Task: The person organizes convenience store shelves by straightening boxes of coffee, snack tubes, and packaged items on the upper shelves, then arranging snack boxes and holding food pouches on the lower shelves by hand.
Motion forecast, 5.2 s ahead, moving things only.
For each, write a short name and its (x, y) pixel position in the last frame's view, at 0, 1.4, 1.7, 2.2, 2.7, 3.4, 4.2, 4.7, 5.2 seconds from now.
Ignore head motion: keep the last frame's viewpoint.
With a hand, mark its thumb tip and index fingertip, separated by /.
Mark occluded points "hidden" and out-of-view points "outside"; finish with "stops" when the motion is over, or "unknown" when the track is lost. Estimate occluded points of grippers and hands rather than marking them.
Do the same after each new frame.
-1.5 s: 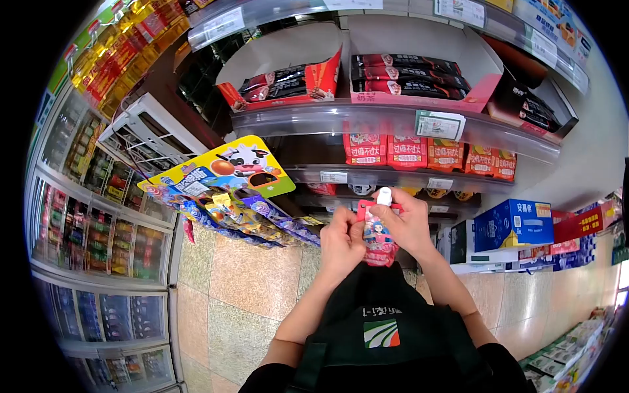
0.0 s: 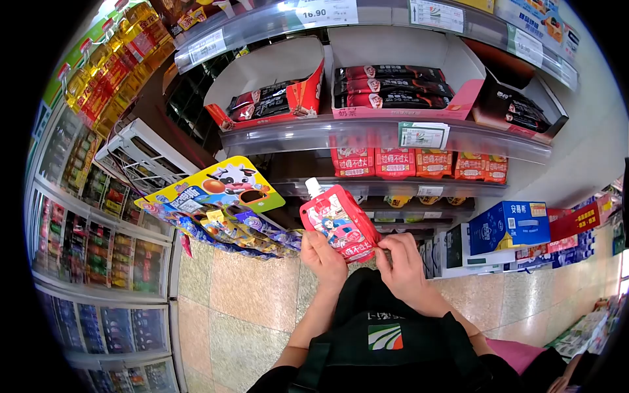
red spouted drink pouch: (339, 225) (404, 304) (404, 301) (402, 300) (398, 291) (340, 220) (345, 216) (361, 227) (371, 232)
left hand: (309, 230)/(324, 242) (394, 302)/(394, 299) (389, 298)/(388, 297) (389, 295)/(389, 295) (361, 257)/(377, 259) (325, 219)/(332, 209) (330, 216)/(332, 205) (339, 214)/(349, 212) (355, 227)/(353, 208)
right hand: (377, 251)/(383, 243) (423, 297)/(421, 294) (428, 293)/(430, 291) (417, 314)/(412, 302) (421, 290)/(420, 289) (369, 270)/(380, 234) (377, 253)/(390, 234) (383, 265)/(388, 260) (390, 240)/(373, 226)

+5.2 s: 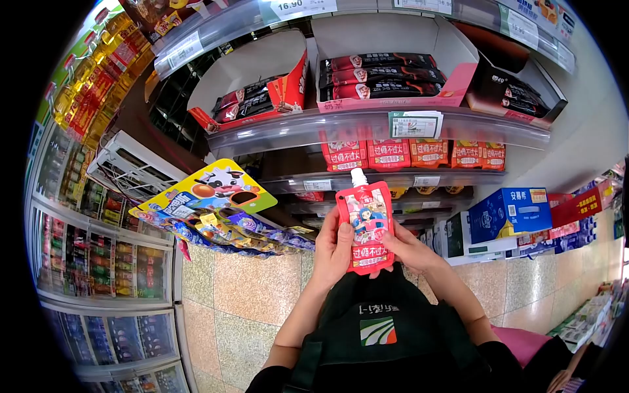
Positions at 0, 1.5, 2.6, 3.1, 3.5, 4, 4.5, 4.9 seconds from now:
red spouted drink pouch: (367, 227) (362, 227) (320, 189) (335, 223) (368, 243) (389, 240) (371, 230) (305, 178)
left hand: (349, 224)/(347, 203) (343, 234)/(329, 234) (327, 222)/(305, 201) (288, 206)/(291, 199) (304, 129)/(298, 121) (290, 114)/(283, 107) (274, 162)/(271, 155) (275, 177)/(266, 169)
right hand: (386, 235)/(369, 221) (358, 221)/(371, 214) (314, 162)/(322, 160) (339, 191)/(341, 184) (376, 218)/(384, 205) (397, 218)/(405, 205) (373, 206)/(379, 193) (306, 143)/(308, 136)

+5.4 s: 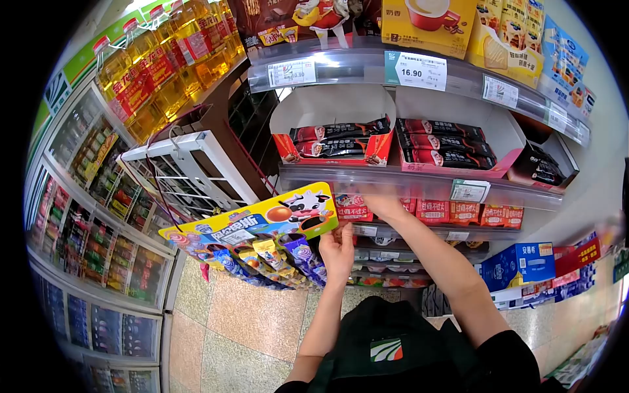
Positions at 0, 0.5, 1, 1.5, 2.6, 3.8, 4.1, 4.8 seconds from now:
red spouted drink pouch: (353, 204) (362, 206) stops
red spouted drink pouch: (331, 201) (331, 201) (331, 201) (331, 201) (327, 202) (376, 305) (398, 298) (424, 296)
left hand: (349, 226)/(344, 221) (345, 213)/(337, 209) (355, 207)/(348, 208) (349, 204)/(344, 205) (313, 203)/(303, 207) (327, 303)/(329, 293) (342, 294)/(380, 270) (387, 292)/(413, 273)
right hand: (354, 179)/(353, 180) (372, 186)/(375, 183) (376, 191)/(378, 180) (382, 238)/(386, 212) (385, 279)/(384, 272) (382, 303)/(374, 291) (405, 297)/(399, 286) (424, 307)/(423, 295)

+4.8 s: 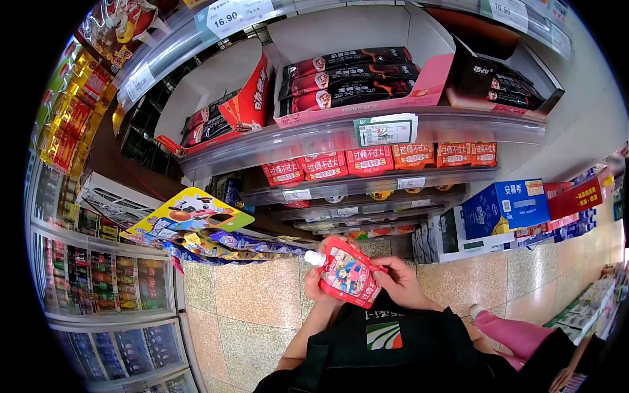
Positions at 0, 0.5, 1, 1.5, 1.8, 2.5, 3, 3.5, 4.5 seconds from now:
red spouted drink pouch: (349, 272) (341, 271) (351, 277) (367, 275) (366, 278) (370, 287) (371, 278) (369, 266) (255, 191)
left hand: (308, 269)/(344, 241) (292, 264)/(329, 235) (301, 259)/(334, 241) (323, 252)/(363, 244) (333, 248)/(358, 253) (375, 283)/(379, 274) (361, 269)/(355, 265) (351, 263)/(350, 262) (264, 218)/(238, 212)
right hand: (375, 274)/(373, 260) (381, 274)/(381, 264) (394, 277)/(397, 278) (395, 273)/(398, 268) (384, 272)/(389, 270) (377, 251)/(372, 255) (377, 242)/(373, 245) (376, 237)/(374, 236) (244, 155)/(249, 152)

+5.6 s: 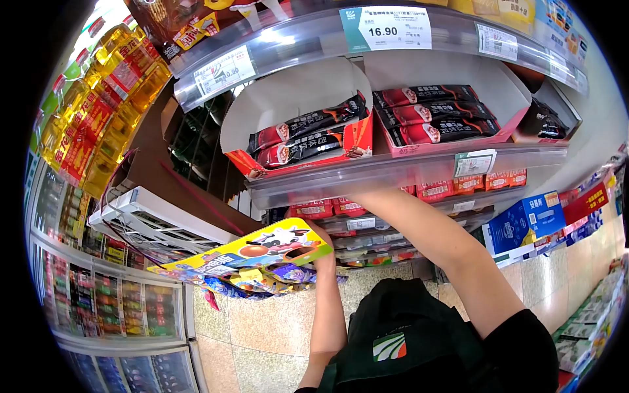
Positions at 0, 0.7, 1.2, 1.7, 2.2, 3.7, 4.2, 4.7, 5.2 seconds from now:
yellow pear drink pouch: (479, 208) (479, 208) (479, 208) (479, 208) (479, 208) (489, 297) (494, 305) (475, 270) (480, 232)
left hand: (312, 217)/(303, 212) (303, 202)/(288, 205) (296, 203)/(290, 207) (376, 273)/(363, 256) (429, 310)/(425, 297) (492, 294)/(488, 290) (512, 318)/(506, 299) (501, 298)/(496, 284) (482, 281)/(468, 269)
right hand: (305, 175)/(308, 171) (366, 264)/(360, 255) (410, 308)/(411, 300) (469, 247)/(471, 239) (486, 199)/(484, 195) (515, 291)/(515, 286) (522, 303)/(527, 296) (504, 278)/(496, 270) (499, 230)/(496, 233)

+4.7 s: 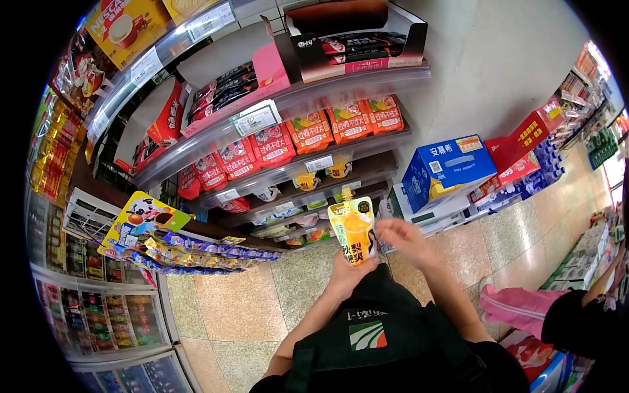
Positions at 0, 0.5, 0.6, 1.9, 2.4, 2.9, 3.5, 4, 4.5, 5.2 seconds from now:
yellow pear drink pouch: (354, 230) (381, 191) (384, 173) (383, 159) (380, 179) (387, 187) (378, 184) (374, 161) stops
left hand: (378, 259)/(371, 243) (372, 242)/(357, 231) (356, 249)/(345, 240) (351, 212)/(353, 211) (361, 196)/(367, 201) (365, 205)/(368, 211) (360, 222)/(358, 222) (304, 275)/(303, 273) (307, 275)/(306, 273) (296, 278)/(295, 278)
right hand: (381, 235)/(374, 227) (392, 186)/(389, 190) (394, 162)/(392, 165) (392, 151)/(391, 146) (395, 173)/(391, 173) (401, 187)/(396, 189) (392, 177)/(388, 179) (385, 145)/(383, 140) (393, 146)/(392, 144) (347, 161)/(348, 162)

